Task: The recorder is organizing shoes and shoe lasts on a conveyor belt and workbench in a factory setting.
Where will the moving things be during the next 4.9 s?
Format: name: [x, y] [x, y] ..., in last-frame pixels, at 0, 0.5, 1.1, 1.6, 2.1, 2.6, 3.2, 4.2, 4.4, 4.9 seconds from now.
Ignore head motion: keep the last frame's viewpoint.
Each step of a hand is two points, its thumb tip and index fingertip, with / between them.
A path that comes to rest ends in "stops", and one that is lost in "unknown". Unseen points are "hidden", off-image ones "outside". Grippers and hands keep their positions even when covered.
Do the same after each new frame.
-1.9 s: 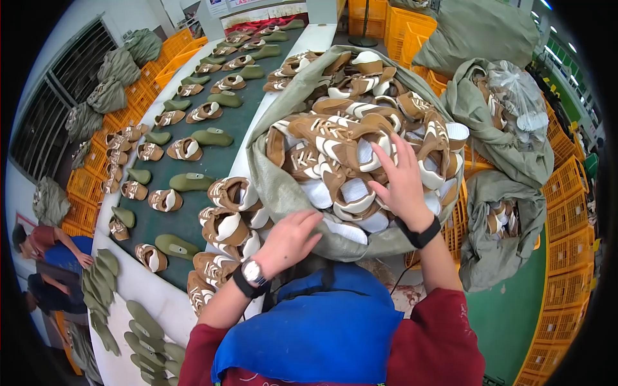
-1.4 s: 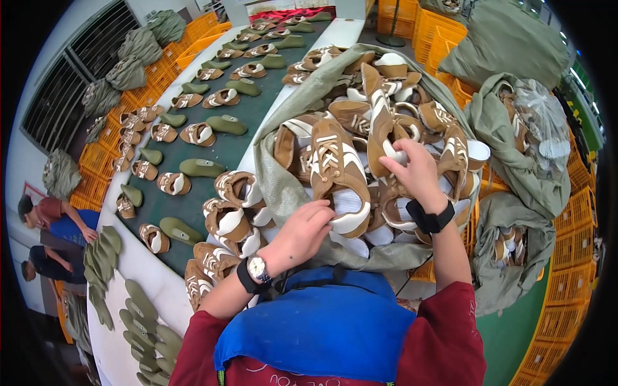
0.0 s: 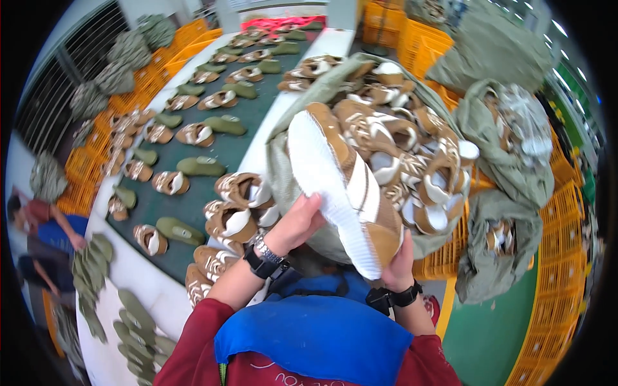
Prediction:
brown and white sneaker upper: [372, 143] [372, 143] [354, 151] [338, 158] [330, 163] [235, 227] [325, 151] hidden hidden hidden
brown and white sneaker upper: [391, 128] [391, 128] [391, 128] [391, 128] [391, 128] [370, 128] [354, 128] [327, 171] [252, 237] [201, 215]
brown and white sneaker upper: [345, 188] [254, 192] [219, 261] stops
left hand: [315, 191]/[337, 177] [205, 245]/[197, 235] [245, 287]/[229, 279] [224, 278]/[213, 265] [255, 262]/[240, 237] [228, 289]/[198, 266] [226, 302]/[201, 293] [254, 236]/[243, 215] [202, 213]/[212, 199] [185, 277]/[178, 271]
right hand: [405, 227]/[378, 219] [292, 227]/[298, 214] [271, 231]/[262, 217] [342, 188]/[344, 150] [336, 184]/[346, 150] [244, 236]/[234, 213] [348, 172]/[349, 147] [378, 208]/[358, 186] [340, 247]/[317, 241] [245, 230]/[238, 221]

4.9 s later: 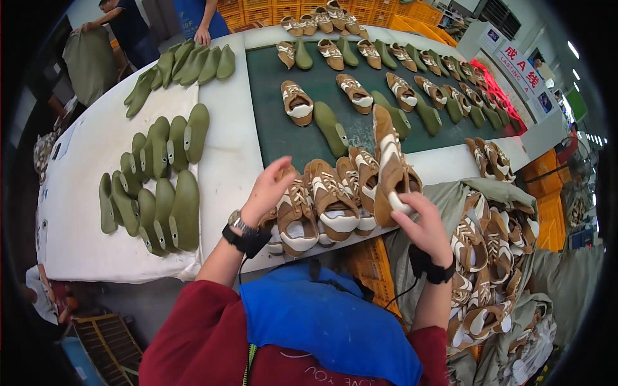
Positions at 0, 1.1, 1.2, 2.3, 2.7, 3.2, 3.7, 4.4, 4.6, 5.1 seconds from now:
brown and white sneaker upper: [389, 166] [362, 185] stops
brown and white sneaker upper: hidden [500, 316] [499, 316] [267, 178] [307, 205] [309, 200] [315, 203] [321, 206] [328, 213] [339, 201]
green plastic shoe last: [196, 132] [196, 132] [196, 132] [196, 132] [196, 132] [196, 132] [197, 128] [275, 127] [279, 128] [287, 135]
left hand: [294, 174]/[290, 161] [388, 263]/[403, 253] [388, 265]/[403, 254] [251, 185]/[249, 166] [296, 216]/[286, 192] [303, 224]/[298, 192] [201, 151]/[192, 130] [282, 138]/[276, 123] [292, 142]/[285, 131] [291, 148]/[287, 125]
right hand: [399, 214]/[399, 201] [481, 319]/[498, 320] [477, 322]/[492, 322] [377, 260]/[381, 247] [348, 248]/[352, 233] [336, 225]/[335, 203] [349, 228]/[351, 208] [350, 242]/[354, 223] [355, 249]/[360, 230] [367, 224]/[371, 206]

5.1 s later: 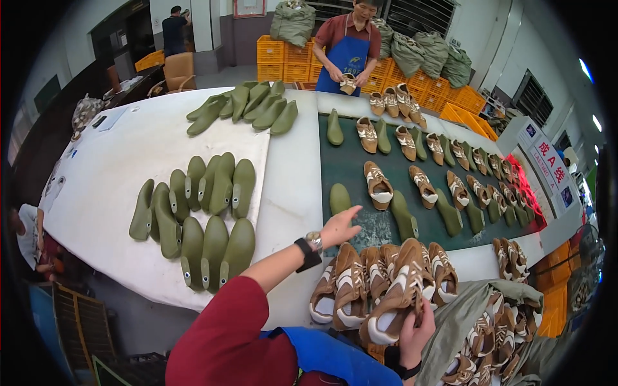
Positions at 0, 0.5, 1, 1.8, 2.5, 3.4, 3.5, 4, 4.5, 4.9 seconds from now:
brown and white sneaker upper: [398, 291] [399, 270] [345, 191] [322, 167] [327, 173] [376, 202] stops
left hand: [360, 232]/[360, 209] [374, 326]/[380, 310] [342, 222]/[336, 214] [326, 184]/[324, 180] [328, 190]/[325, 182] [419, 367]/[435, 362] [423, 371]/[441, 367] [409, 362]/[420, 362] stops
right hand: [414, 313]/[421, 299] [411, 293]/[419, 277] [460, 349]/[470, 342] [429, 364]/[444, 360] [430, 361]/[445, 358] [407, 366]/[430, 358] [405, 376]/[426, 366] [421, 374]/[423, 371] [424, 373]/[429, 372] [449, 339]/[458, 341]

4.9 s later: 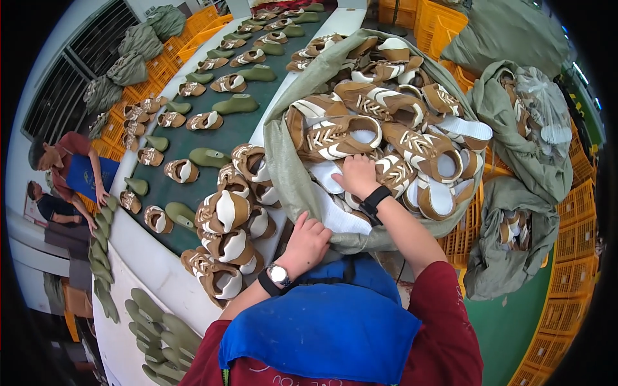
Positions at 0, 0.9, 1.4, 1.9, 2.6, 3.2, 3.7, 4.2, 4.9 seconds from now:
brown and white sneaker upper: [326, 176] [372, 192] [311, 190] [266, 210] [242, 150] [232, 195] [219, 199] [252, 147] [254, 189]
brown and white sneaker upper: [314, 109] [314, 109] [314, 109] [320, 123] [288, 226] [293, 179] [243, 227] [247, 159] [247, 192]
left hand: [325, 246]/[329, 235] [333, 244]/[331, 226] [300, 212]/[303, 193] [254, 212]/[235, 187] [249, 180]/[255, 171] [219, 181]/[235, 175] [251, 199]/[226, 170] [188, 148]/[149, 106] [195, 118]/[214, 127]
right hand: [335, 177]/[349, 165] [394, 185]/[395, 180] [319, 255]/[308, 244] [331, 123]/[327, 113] [337, 229]/[331, 225] [368, 217]/[355, 191] [304, 244]/[291, 214] [358, 242]/[336, 205] [376, 181]/[358, 172]

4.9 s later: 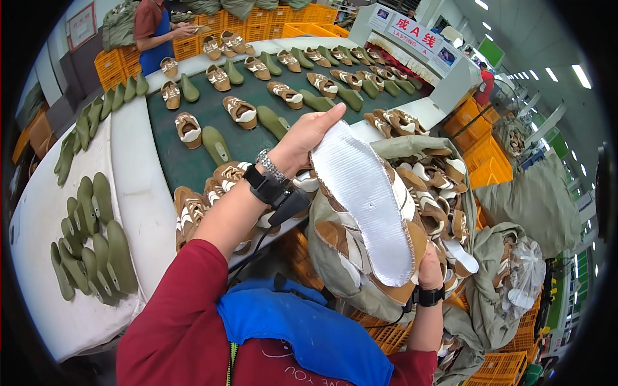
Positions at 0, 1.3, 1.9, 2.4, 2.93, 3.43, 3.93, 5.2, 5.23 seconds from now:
brown and white sneaker upper: [381, 207] [227, 174] [145, 163] [128, 149] [127, 141] stops
brown and white sneaker upper: [367, 203] [234, 189] [150, 168] [116, 147] [115, 141] stops
brown and white sneaker upper: [385, 217] [385, 217] [385, 217] [385, 217] [385, 217] [385, 214] [345, 208] [142, 164] [139, 163]
left hand: [342, 108]/[345, 127] [217, 189]/[222, 164] [140, 155]/[146, 151] [133, 145]/[133, 137] [139, 160]/[139, 143] [275, 254]/[291, 232] [334, 193]/[329, 151] [125, 169]/[133, 177] [121, 164]/[128, 173]
right hand: [414, 252]/[402, 238] [217, 254]/[229, 251] [268, 223]/[264, 208] [270, 226]/[269, 218] [388, 255]/[396, 246] [405, 230]/[407, 225] [361, 244]/[343, 251] [238, 235]/[234, 217] [242, 235]/[238, 218]

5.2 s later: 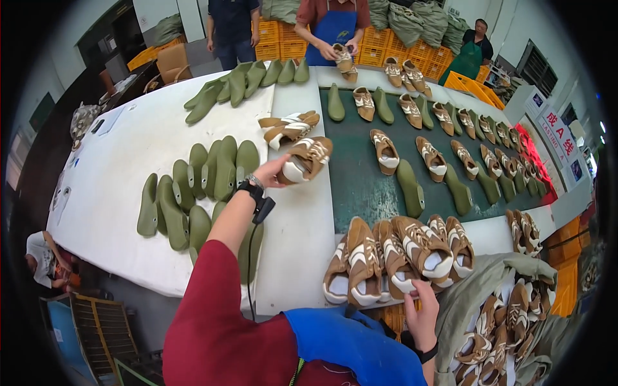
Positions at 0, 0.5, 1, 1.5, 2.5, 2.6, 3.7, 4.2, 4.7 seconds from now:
brown and white sneaker upper: [423, 247] [423, 247] [423, 247] [423, 247] [426, 237] [430, 234] [421, 227] [413, 232] [419, 222]
green plastic shoe last: [249, 251] [249, 251] [250, 241] [344, 191] [396, 191] stops
left hand: [290, 154]/[291, 165] [272, 190]/[266, 174] [248, 258]/[245, 235] [340, 198]/[340, 186] [382, 267]/[389, 250] [386, 267]/[392, 248] [402, 240]/[402, 205] [392, 224]/[392, 219] [397, 270]/[400, 237]
right hand: [407, 298]/[414, 283] [412, 291]/[419, 278] [420, 292]/[425, 282] [434, 304]/[437, 297] [423, 276]/[434, 274] [425, 274]/[438, 272] [430, 257]/[443, 235] [425, 263]/[435, 242] [424, 249]/[434, 232]

